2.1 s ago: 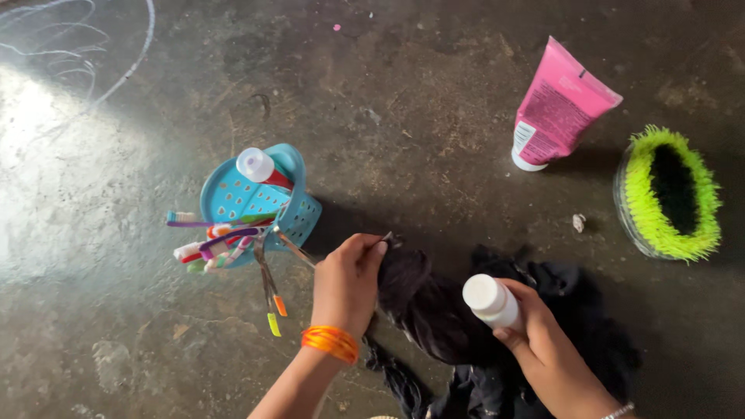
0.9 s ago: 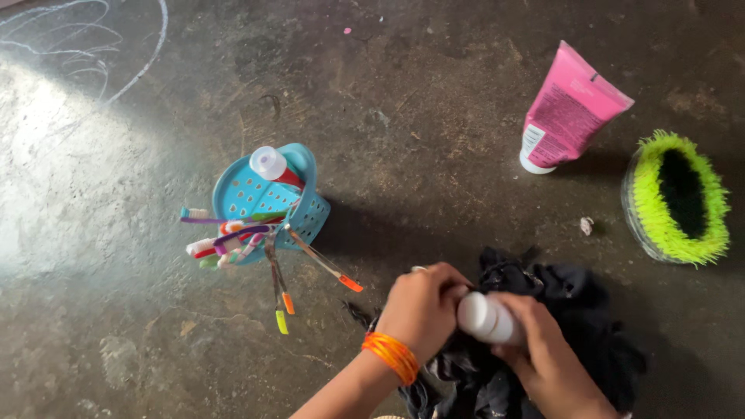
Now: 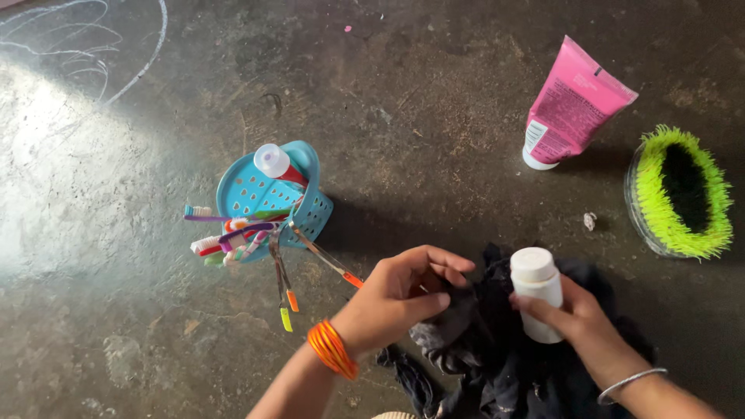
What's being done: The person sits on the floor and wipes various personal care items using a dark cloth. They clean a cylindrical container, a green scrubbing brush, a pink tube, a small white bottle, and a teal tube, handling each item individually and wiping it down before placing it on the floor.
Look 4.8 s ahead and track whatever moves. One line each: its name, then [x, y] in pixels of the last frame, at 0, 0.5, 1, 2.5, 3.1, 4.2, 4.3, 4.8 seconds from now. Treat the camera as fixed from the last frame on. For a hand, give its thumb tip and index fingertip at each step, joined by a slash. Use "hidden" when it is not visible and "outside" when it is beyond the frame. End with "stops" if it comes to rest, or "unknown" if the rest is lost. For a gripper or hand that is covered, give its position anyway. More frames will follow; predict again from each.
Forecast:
small white bottle: [538, 294] [532, 292] [522, 292] [490, 281] [498, 309] [501, 247] [485, 268] [444, 313]
dark cloth: [495, 343] [487, 343] [492, 343] [482, 350] [489, 348] [486, 346] [487, 349] [513, 344]
left hand: [436, 298]/[460, 269] [421, 295]/[426, 256] [455, 290]/[457, 264] [432, 244]/[440, 258] [427, 250]/[433, 265] [473, 265]/[479, 265] [471, 261]/[462, 259] [475, 311]/[487, 254]
right hand: [525, 300]/[518, 282] [516, 302]/[514, 283] [504, 322]/[510, 292] [502, 318]/[476, 266] [513, 300]/[510, 291] [492, 297]/[536, 267] [478, 321]/[523, 286] [531, 270]/[506, 269]

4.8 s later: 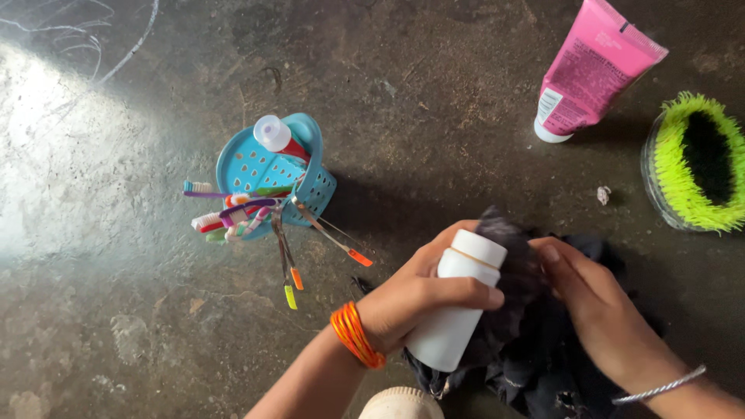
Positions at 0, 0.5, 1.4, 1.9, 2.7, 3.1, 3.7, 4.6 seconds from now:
small white bottle: [456, 301] [403, 242] [515, 277] [550, 302] [506, 303] [484, 292] [483, 287] [477, 270]
dark cloth: [530, 332] [507, 335] [541, 335] [533, 355] [523, 340] [532, 329] [532, 322] [523, 313]
left hand: [492, 300]/[502, 237] [430, 207]/[421, 195] [528, 255]/[500, 197] [554, 336]/[559, 250] [486, 317]/[523, 273] [489, 324]/[503, 255] [513, 292]/[472, 263] [487, 285]/[487, 280]
right hand: [548, 253]/[520, 252] [543, 329]/[520, 301] [541, 280]/[495, 287] [558, 272]/[529, 275] [542, 278]/[508, 285] [576, 286]/[534, 284] [532, 285]/[499, 280] [522, 303]/[515, 278]

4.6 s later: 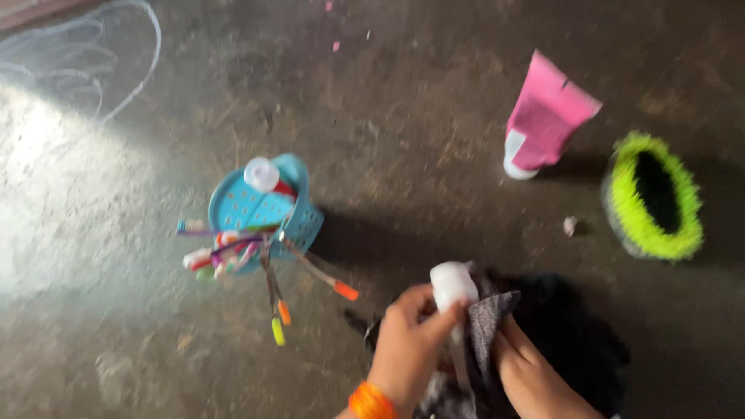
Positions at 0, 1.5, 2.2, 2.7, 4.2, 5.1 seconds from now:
small white bottle: [455, 297] [479, 170] stops
dark cloth: [501, 338] [482, 316] [466, 324] [469, 330] [536, 330] [501, 344]
teal and red toothpaste tube: [278, 185] [278, 185] [269, 191] [209, 127] [470, 337] [444, 324]
left hand: [461, 309]/[462, 305] [431, 212]/[429, 182] [278, 198]/[264, 167] [250, 138]/[235, 98] [490, 279]/[454, 271] [448, 269]/[425, 262]
right hand: [499, 328]/[493, 304] [540, 325]/[526, 285] [493, 302]/[483, 301] [509, 298]/[490, 292] [498, 333]/[480, 324] [542, 351]/[493, 318]

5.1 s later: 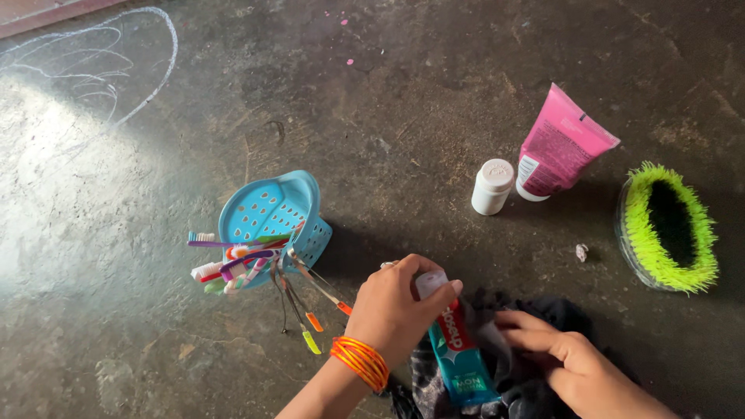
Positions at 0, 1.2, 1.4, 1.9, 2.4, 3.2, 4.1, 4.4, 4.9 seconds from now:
dark cloth: [506, 361] [513, 357] [501, 358] [487, 364] [491, 372] [525, 345] [504, 343] [506, 362] [513, 372]
teal and red toothpaste tube: [454, 342] [468, 314] [468, 300] [468, 273] [440, 282] [479, 330] [447, 359] [468, 367] [490, 343]
left hand: [459, 288]/[435, 278] [485, 267]/[464, 253] [493, 288]/[471, 276] [478, 260]/[447, 227] [445, 257]/[423, 249] [478, 296]/[461, 289] [424, 294]/[461, 307] [454, 301]/[470, 330] [459, 357]/[476, 316]
right hand: [548, 370]/[500, 335] [477, 361]/[470, 332] [477, 348]/[468, 310] [478, 332]/[470, 296] [470, 353]/[471, 348] [467, 361]/[477, 318] [454, 373]/[442, 336] [483, 315]/[479, 292] [506, 312]/[507, 322]

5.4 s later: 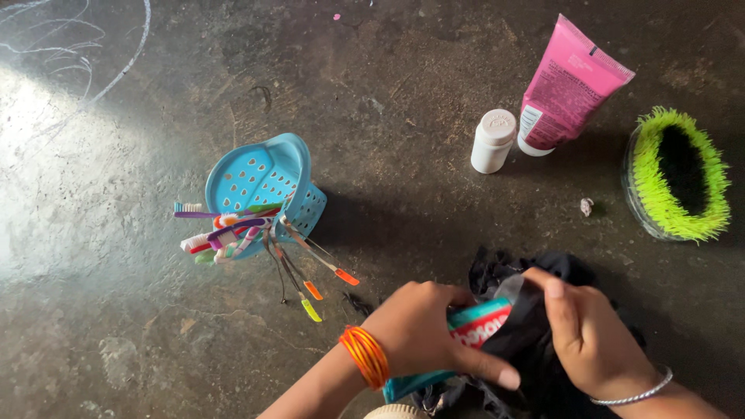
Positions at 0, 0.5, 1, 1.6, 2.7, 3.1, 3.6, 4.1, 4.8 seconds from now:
dark cloth: [530, 338] [526, 356] [522, 335] [534, 340] [502, 310] [502, 319] [493, 297] [484, 289] [475, 324]
teal and red toothpaste tube: [466, 334] [461, 338] [461, 269] [537, 225] [490, 309] [491, 311] [517, 331] [509, 336] [486, 302]
left hand: [508, 380]/[468, 322] [481, 277]/[456, 304] [452, 248]/[436, 262] [474, 254]/[444, 228] [445, 282]/[449, 278] [467, 287]/[462, 280] [475, 337]/[476, 322] [491, 363]/[495, 310] [429, 278]/[420, 275]
right hand: [550, 281]/[520, 287] [515, 340]/[491, 314] [525, 284]/[543, 239] [561, 268]/[586, 231] [492, 345]/[511, 305] [499, 342]/[514, 313] [518, 349]/[525, 294] [511, 358]/[513, 305] [491, 360]/[508, 310]

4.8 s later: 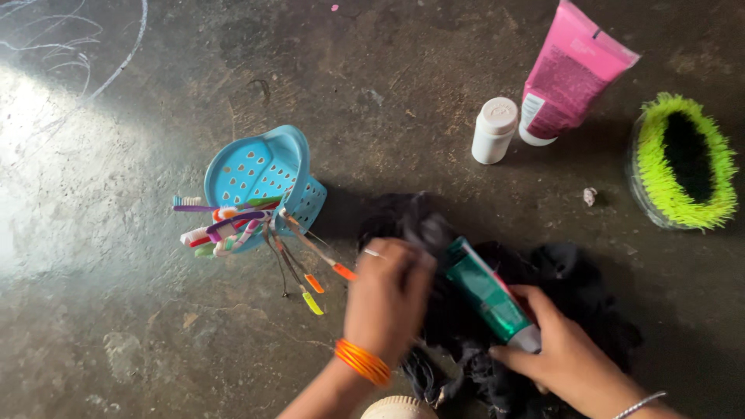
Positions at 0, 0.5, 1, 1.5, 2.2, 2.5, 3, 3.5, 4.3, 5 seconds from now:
dark cloth: [477, 314] [497, 290] [501, 283] [495, 278] [485, 317] [487, 294] [483, 283] [478, 326] [480, 318] [485, 301]
teal and red toothpaste tube: [489, 293] [502, 324] [510, 317] [523, 329] [508, 284] [508, 312] [510, 314] [487, 293] [491, 274] [509, 298]
left hand: [431, 269]/[422, 267] [498, 359]/[482, 289] [521, 352]/[502, 283] [523, 369]/[520, 307] [422, 270]/[431, 241] [467, 309]/[484, 270] [514, 353]/[490, 277] [425, 273]/[435, 236] [421, 274]/[428, 238] [484, 302]/[482, 249]
right hand: [494, 352]/[511, 302] [496, 363]/[502, 305] [505, 356]/[506, 292] [506, 355]/[501, 292] [519, 324]/[517, 282] [513, 336]/[524, 280] [509, 340]/[522, 284] [506, 320]/[514, 277] [523, 308]/[515, 291] [528, 321]/[532, 277]

